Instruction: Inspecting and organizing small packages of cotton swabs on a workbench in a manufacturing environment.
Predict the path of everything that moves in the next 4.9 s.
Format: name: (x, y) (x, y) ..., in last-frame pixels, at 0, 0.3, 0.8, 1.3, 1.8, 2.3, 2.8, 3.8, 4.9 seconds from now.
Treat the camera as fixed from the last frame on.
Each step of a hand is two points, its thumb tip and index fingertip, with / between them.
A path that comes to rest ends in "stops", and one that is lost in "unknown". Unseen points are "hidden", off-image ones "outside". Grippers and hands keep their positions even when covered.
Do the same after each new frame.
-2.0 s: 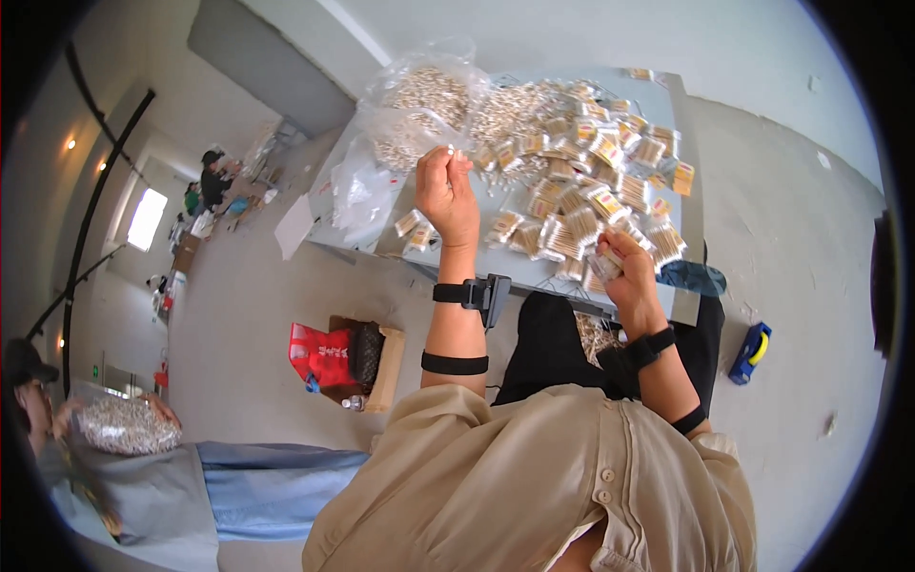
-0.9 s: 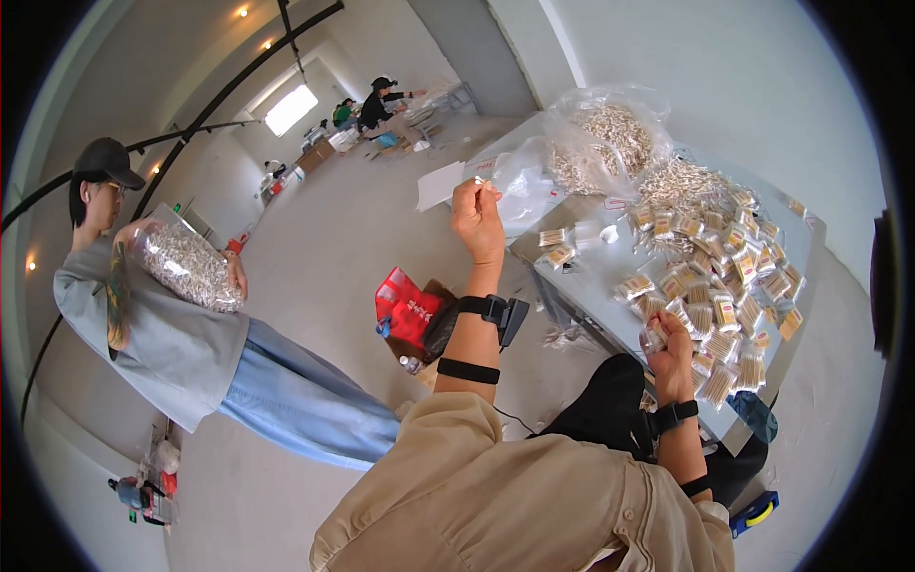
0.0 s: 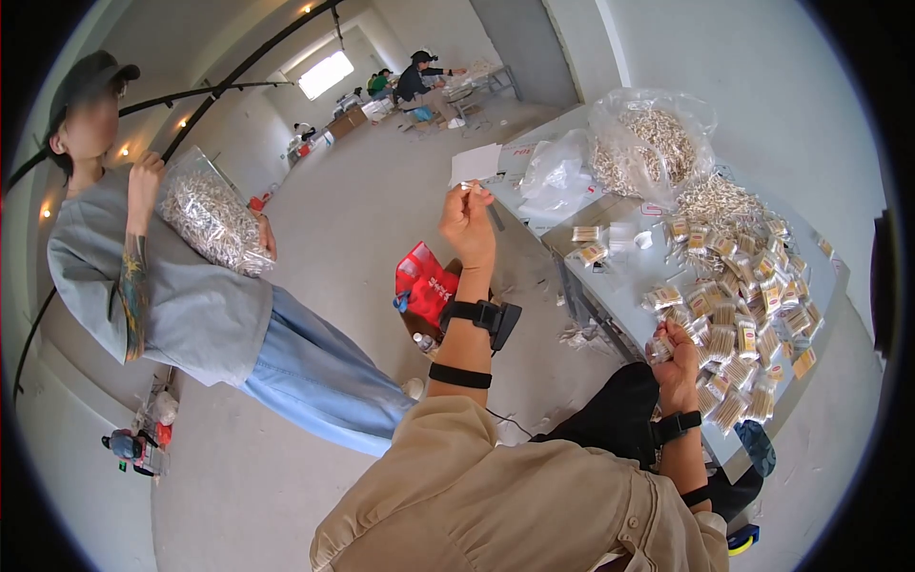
clear packet of cotton swabs: (659, 346) (657, 350) (659, 349) (571, 250) (575, 240) (587, 265) (596, 278) (615, 286) (679, 262)
small pinch of wooden cotton swabs: (470, 186) (470, 183) (461, 178) hidden hidden hidden (468, 170) (486, 178) (634, 253)
left hand: (475, 188)/(473, 187) (473, 181)/(473, 182) (467, 178)/(467, 183) (483, 187)/(481, 189) (504, 227)/(491, 225) (474, 195)/(464, 198) (458, 170)/(469, 189) (469, 186)/(475, 190) (624, 256)/(623, 246)
right hand: (669, 322)/(665, 325) (667, 326)/(666, 327) (668, 327)/(666, 327) (569, 268)/(556, 225) (562, 262)/(554, 216) (563, 289)/(558, 259) (573, 297)/(572, 278) (592, 301)/(589, 286) (639, 262)/(646, 246)

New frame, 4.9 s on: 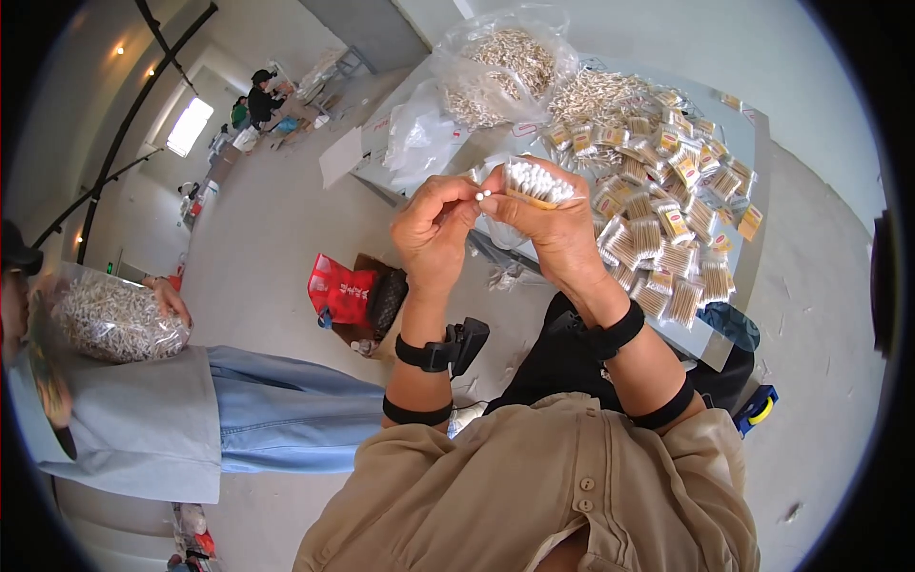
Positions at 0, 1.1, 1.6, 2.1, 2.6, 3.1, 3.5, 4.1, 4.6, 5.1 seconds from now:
clear packet of cotton swabs: (538, 184) (654, 243) (669, 252) (647, 252) (666, 253) (687, 272) (694, 290) (725, 292) (702, 282) (700, 279)
small pinch of wooden cotton swabs: (482, 196) (575, 224) (592, 231) (558, 212) (598, 259) (646, 282) (654, 315) (661, 300) (667, 288) hidden
left hand: (478, 201)/(470, 192) (570, 218)/(575, 211) (589, 235)/(593, 230) (554, 212)/(559, 202) (601, 258)/(598, 257) (642, 286)/(642, 283) (659, 307)/(656, 308) (628, 328)/(629, 327) (660, 301)/(656, 302) (640, 238)/(637, 241)
right hand: (486, 206)/(489, 183) (638, 231)/(639, 225) (649, 246)/(652, 232) (618, 253)/(625, 234) (642, 251)/(647, 236) (664, 269)/(672, 254) (674, 287)/(677, 282) (710, 281)/(710, 281) (686, 272)/(689, 267) (685, 268)/(690, 264)

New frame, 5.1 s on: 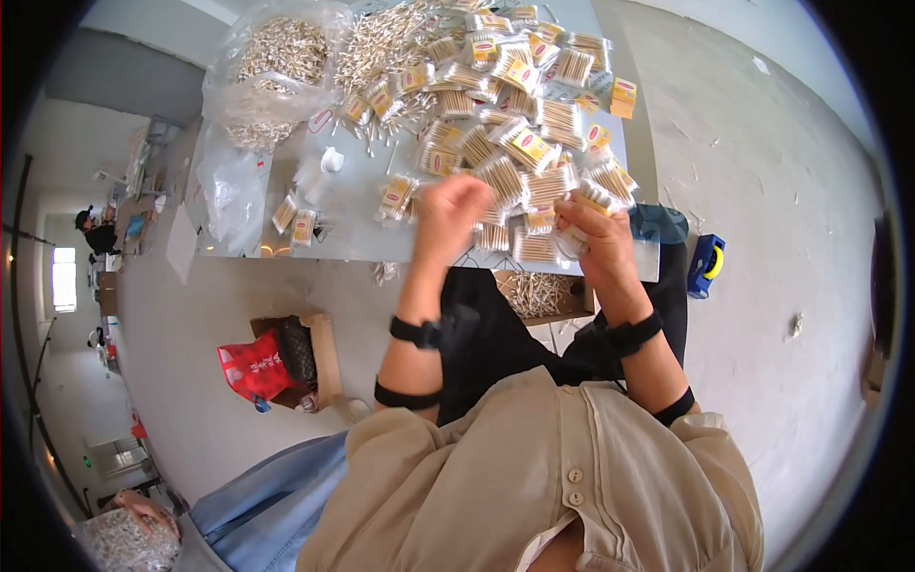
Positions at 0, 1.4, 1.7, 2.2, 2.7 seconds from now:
single wooden cotton swab: hidden (463, 167) (476, 182) (531, 229) (535, 226)
left hand: (489, 191)/(487, 194) (461, 166)/(462, 172) (468, 175)/(472, 179) (538, 226)/(533, 229) (540, 231)/(537, 239)
right hand: (562, 205)/(566, 195) (554, 196)/(555, 184) (556, 198)/(552, 190) stops

